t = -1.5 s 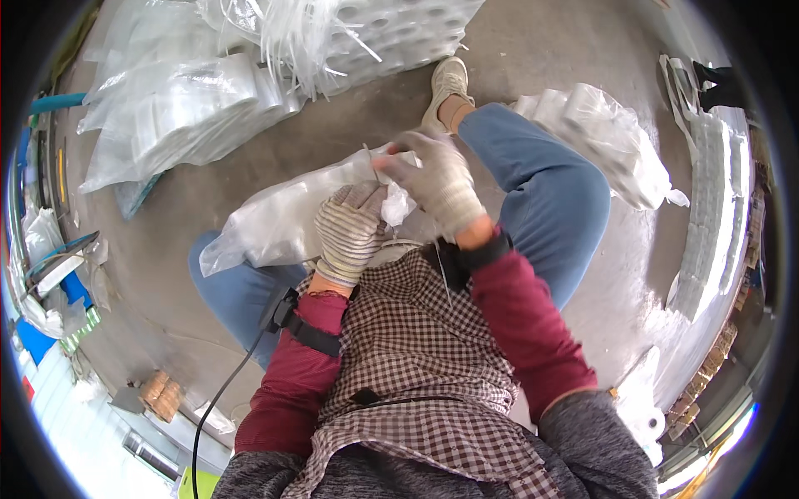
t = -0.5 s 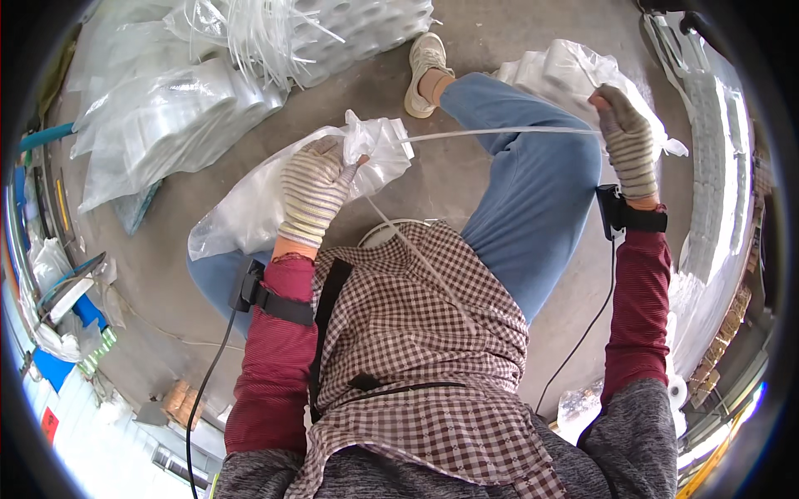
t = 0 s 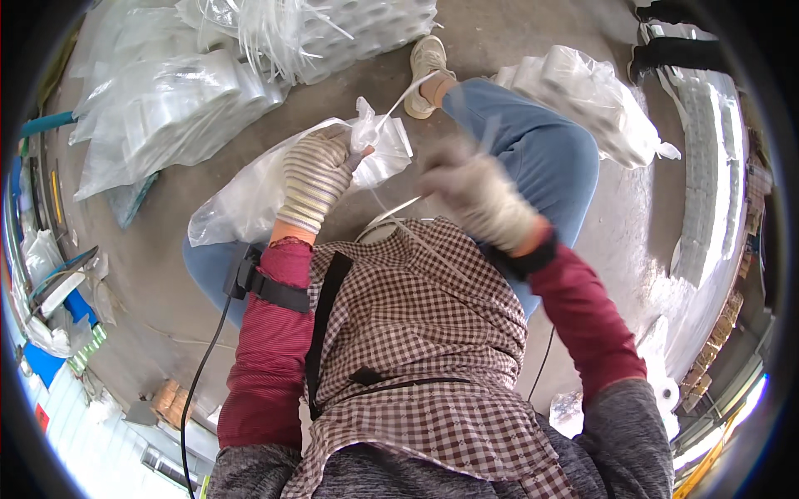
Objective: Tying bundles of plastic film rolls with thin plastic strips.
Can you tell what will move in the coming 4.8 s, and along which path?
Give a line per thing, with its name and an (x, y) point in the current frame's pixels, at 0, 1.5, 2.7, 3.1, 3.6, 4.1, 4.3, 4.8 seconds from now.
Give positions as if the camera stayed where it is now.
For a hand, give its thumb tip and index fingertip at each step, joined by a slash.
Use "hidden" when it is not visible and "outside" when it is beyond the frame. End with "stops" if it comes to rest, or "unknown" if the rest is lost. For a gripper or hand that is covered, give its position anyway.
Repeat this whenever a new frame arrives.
small bagged bundle of film rolls: (277, 185) (301, 172) (305, 167) (307, 165) (303, 164) (327, 165) (328, 165) (317, 170)
thin white plastic tying strip: (402, 206) (397, 149) (382, 107) (367, 202) (404, 89) (398, 99) (399, 90) (415, 102)
long thin metal needle: hidden hidden hidden (403, 105) (412, 124) (421, 141) (425, 116) (414, 124)
left hand: (385, 146)/(366, 141) (383, 156)/(385, 143) (370, 123)/(361, 101) (359, 165)/(370, 156) (363, 161)/(370, 147) (362, 156)/(362, 136) (377, 154)/(371, 126) (370, 145)/(367, 136)
right hand: (459, 181)/(443, 172) (399, 152)/(397, 149) (371, 177)/(370, 153) (380, 127)/(377, 135) (380, 162)/(378, 158) (395, 151)/(389, 156) (401, 138)/(398, 139) (392, 143)/(393, 147)

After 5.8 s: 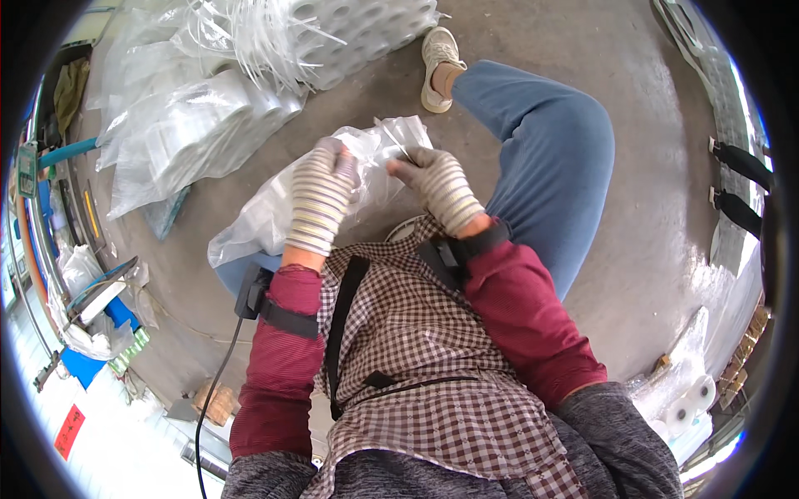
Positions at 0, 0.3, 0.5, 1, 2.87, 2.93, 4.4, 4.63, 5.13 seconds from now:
small bagged bundle of film rolls: (331, 187) (339, 175) (334, 176) (358, 183) (358, 183) (358, 183) (296, 205) (308, 196) (307, 206)
thin white plastic tying strip: (387, 140) (396, 159) (415, 112) (371, 162) (390, 147) (390, 149) (299, 147) (311, 265) (300, 252)
long thin metal needle: (393, 140) (385, 141) (380, 142) (365, 145) (398, 133) (398, 129) (345, 240) (331, 251) (339, 232)
left hand: (351, 151)/(348, 153) (338, 164)/(342, 170) (344, 175)/(342, 185) (353, 160)/(346, 169) (376, 161)/(379, 150) (375, 155)/(380, 143) (293, 220)/(276, 195) (298, 215)/(291, 201) (281, 208)/(290, 210)
right hand: (392, 169)/(396, 170) (418, 149)/(414, 160) (406, 120)/(402, 144) (358, 178)/(370, 172) (378, 157)/(378, 149) (379, 158)/(377, 151) (337, 267)/(329, 267) (339, 277)/(340, 289) (332, 252)/(338, 253)

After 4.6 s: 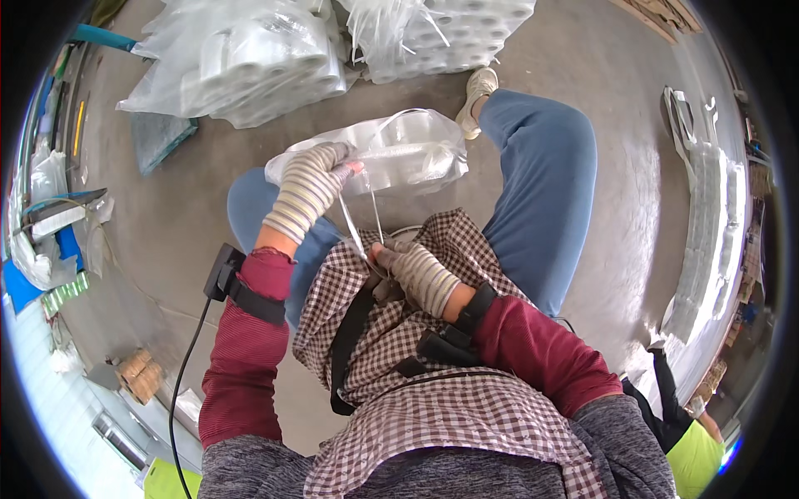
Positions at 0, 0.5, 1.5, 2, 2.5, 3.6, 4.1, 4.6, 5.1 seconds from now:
small bagged bundle of film rolls: (375, 153) (370, 162) (364, 165) (359, 170) (353, 163) (370, 153) (371, 145) (381, 154) (380, 153)
thin white plastic tying strip: (350, 222) (341, 209) (367, 226) (388, 119) (383, 111) (421, 139) (448, 215) (524, 223) (540, 211)
long thin metal needle: (376, 215) (383, 203) (376, 136) hidden hidden hidden (564, 265) (512, 104) (474, 38)
left hand: (356, 169)/(351, 155) (344, 154)/(346, 162) (336, 163)/(335, 182) (345, 196)/(348, 178) (312, 175)/(317, 175) (312, 153)/(326, 164) (301, 121)/(312, 139) (297, 146)/(303, 160) (296, 171)/(300, 182)
right hand: (377, 242)/(371, 256) (367, 220)/(367, 226) (380, 193)/(397, 190) (368, 39)/(362, 43) (373, 138)/(366, 156) (392, 191)/(379, 172) (516, 296)/(494, 298) (658, 201)/(653, 190) (474, 50)/(471, 55)

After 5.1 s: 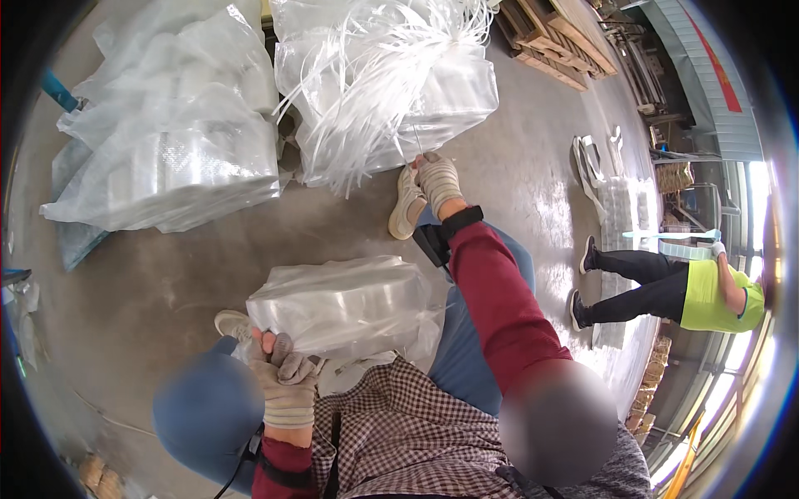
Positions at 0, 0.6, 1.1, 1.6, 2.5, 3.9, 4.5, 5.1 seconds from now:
small bagged bundle of film rolls: (346, 308) (342, 329) (323, 338) (353, 336) (328, 350) (320, 333) (313, 347) (332, 332)
thin white plastic tying strip: (490, 329) (507, 314) (411, 326) (344, 310) (237, 276) (312, 336) (328, 345) (348, 359)
long thin metal needle: (417, 140) (381, 172) (352, 200) stops
left hand: (256, 328)/(267, 347) (253, 320)/(266, 342) (251, 320)/(268, 342) (283, 315)/(288, 326) (281, 338)/(289, 345) (279, 323)/(291, 333) (247, 327)/(261, 351) (331, 365)/(313, 361)
right hand: (419, 157)/(415, 162) (417, 340)/(426, 319) (341, 348)/(349, 367) (275, 404)/(271, 394) (288, 314)/(284, 306) (329, 379)/(327, 365) (334, 307)/(347, 336) (322, 461)/(317, 446)

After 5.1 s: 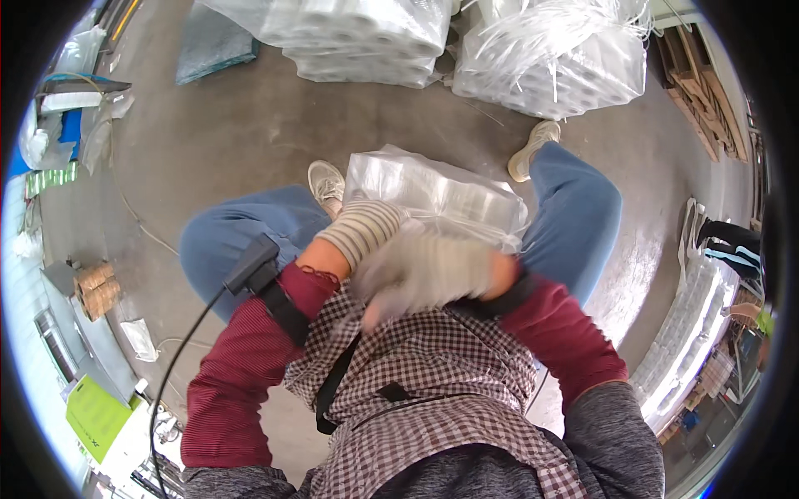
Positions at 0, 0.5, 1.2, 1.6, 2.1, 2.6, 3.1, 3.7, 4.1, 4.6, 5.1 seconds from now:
small bagged bundle of film rolls: (434, 200) (445, 224) (444, 204) (434, 223) (435, 190) (449, 195) (456, 196) (452, 196) (450, 196) stops
thin white plastic tying strip: (443, 220) (381, 184) (437, 205) (309, 130) (415, 212) (454, 156) (465, 182) (421, 204) (344, 256) (387, 191) (387, 241)
left hand: (418, 228)/(398, 222) (417, 228)/(406, 219) (389, 180)/(412, 198) (412, 228)/(404, 217) (380, 162)/(385, 170) (396, 181)/(396, 176) (402, 194)/(402, 185) (404, 206)/(405, 190) (390, 206)/(403, 184) (379, 180)/(376, 160) (366, 182)/(367, 181)
right hand: (365, 297)/(365, 286) (353, 165)/(359, 166) (353, 327)/(349, 310) (323, 160)/(330, 168) (469, 183)/(457, 208) (428, 227)/(424, 214) (412, 209)/(407, 201) (403, 216)/(398, 226) (390, 260)/(389, 254) (394, 200)/(400, 185) (391, 192)/(399, 182)

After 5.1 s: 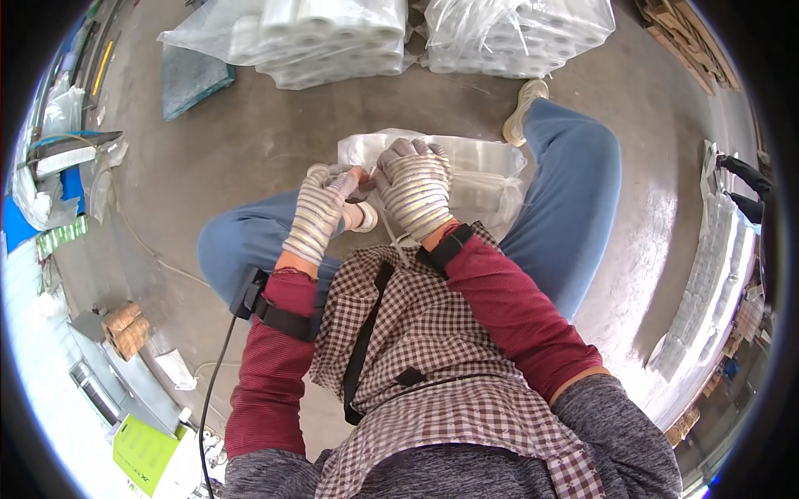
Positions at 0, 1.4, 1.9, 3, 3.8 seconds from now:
small bagged bundle of film rolls: (443, 177) (437, 179) (439, 168) (639, 176) (629, 159)
thin white plastic tying strip: (387, 225) (464, 186) hidden hidden hidden
left hand: (354, 171)/(357, 171) (335, 157)/(337, 156) (367, 165)/(361, 162) (667, 142)/(653, 157) (463, 99)/(462, 96)
right hand: (381, 176)/(388, 165) (378, 196)/(379, 185) (491, 182)/(484, 159) (691, 240)/(682, 239) (633, 223)/(631, 222)

